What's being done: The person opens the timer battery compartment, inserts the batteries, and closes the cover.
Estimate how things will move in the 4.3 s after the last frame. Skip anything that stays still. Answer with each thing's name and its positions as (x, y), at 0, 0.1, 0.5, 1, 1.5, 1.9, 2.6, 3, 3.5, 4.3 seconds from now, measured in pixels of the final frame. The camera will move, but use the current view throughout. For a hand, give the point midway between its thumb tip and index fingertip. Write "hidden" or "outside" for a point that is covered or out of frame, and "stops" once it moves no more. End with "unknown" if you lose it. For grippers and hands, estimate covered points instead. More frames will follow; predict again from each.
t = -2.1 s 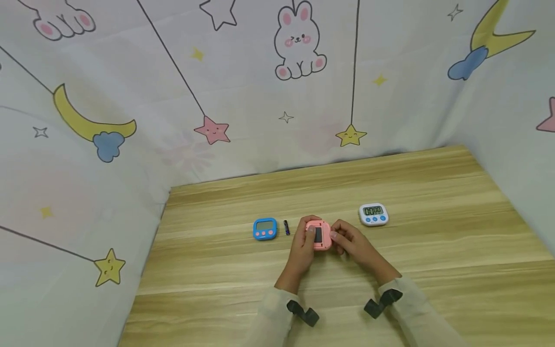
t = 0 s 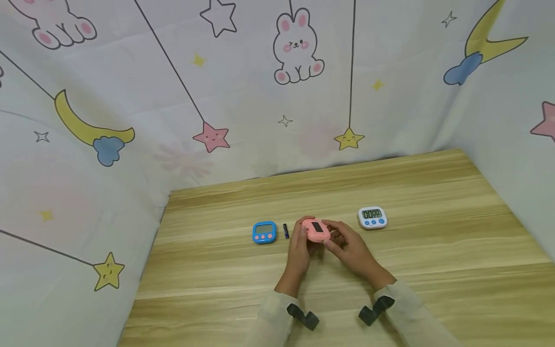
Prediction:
left hand: (304, 221) (304, 221) (307, 221) (307, 222) (305, 223) (306, 222) (305, 221) (297, 218) (262, 216) (267, 221)
right hand: (318, 230) (319, 230) (324, 228) (331, 220) (323, 224) stops

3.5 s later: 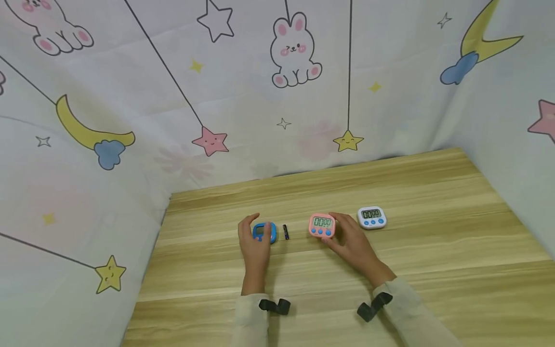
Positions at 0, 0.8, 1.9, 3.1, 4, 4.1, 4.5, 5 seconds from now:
blue digital timer: (265, 232) (265, 232) (265, 234) (269, 227) (299, 230) (299, 230) stops
left hand: (261, 218) (266, 223) (262, 225) (267, 218) (294, 222) (295, 222) (299, 224) (301, 226)
right hand: (320, 226) (319, 228) (320, 229) (323, 223) (303, 232) stops

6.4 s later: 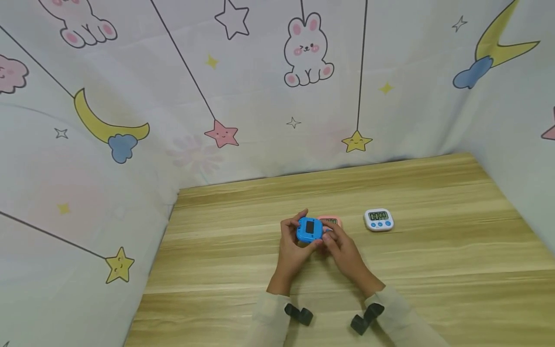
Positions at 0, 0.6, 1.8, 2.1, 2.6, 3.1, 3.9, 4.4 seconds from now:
blue digital timer: (310, 230) (315, 232) (316, 239) (316, 240) (320, 242) stops

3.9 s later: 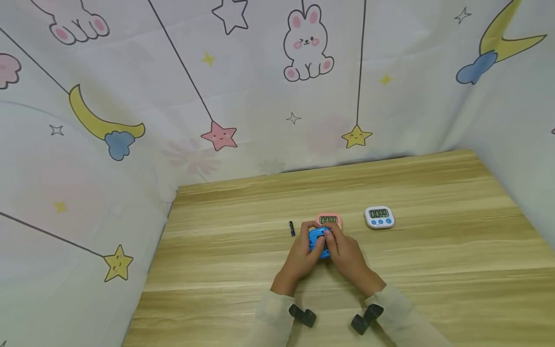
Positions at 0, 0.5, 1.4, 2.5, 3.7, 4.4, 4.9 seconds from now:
blue digital timer: (321, 242) (320, 242) (312, 236) (292, 227) (285, 227) (279, 229) (272, 228)
blue battery cover: (330, 243) (330, 244) (327, 242) (313, 254) (311, 264) stops
left hand: (317, 230) (316, 230) (304, 224) (282, 217) (275, 217) (266, 218) (261, 218)
right hand: (318, 228) (321, 228) (319, 229) (306, 245) (304, 253) (292, 233) (287, 224)

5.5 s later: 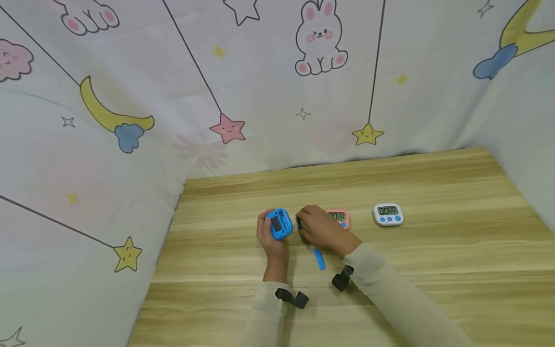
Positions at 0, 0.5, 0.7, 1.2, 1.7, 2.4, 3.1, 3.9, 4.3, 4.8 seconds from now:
blue digital timer: (279, 224) (280, 224) (281, 224) (291, 225) (301, 229) (304, 231) stops
dark blue AAA battery: (299, 224) (300, 226) (301, 226) (321, 221) (319, 227) (313, 234) stops
left hand: (268, 214) (269, 214) (270, 213) (282, 213) (292, 215) (296, 218) stops
right hand: (293, 222) (293, 226) (294, 226) (315, 222) (315, 225) (308, 232) stops

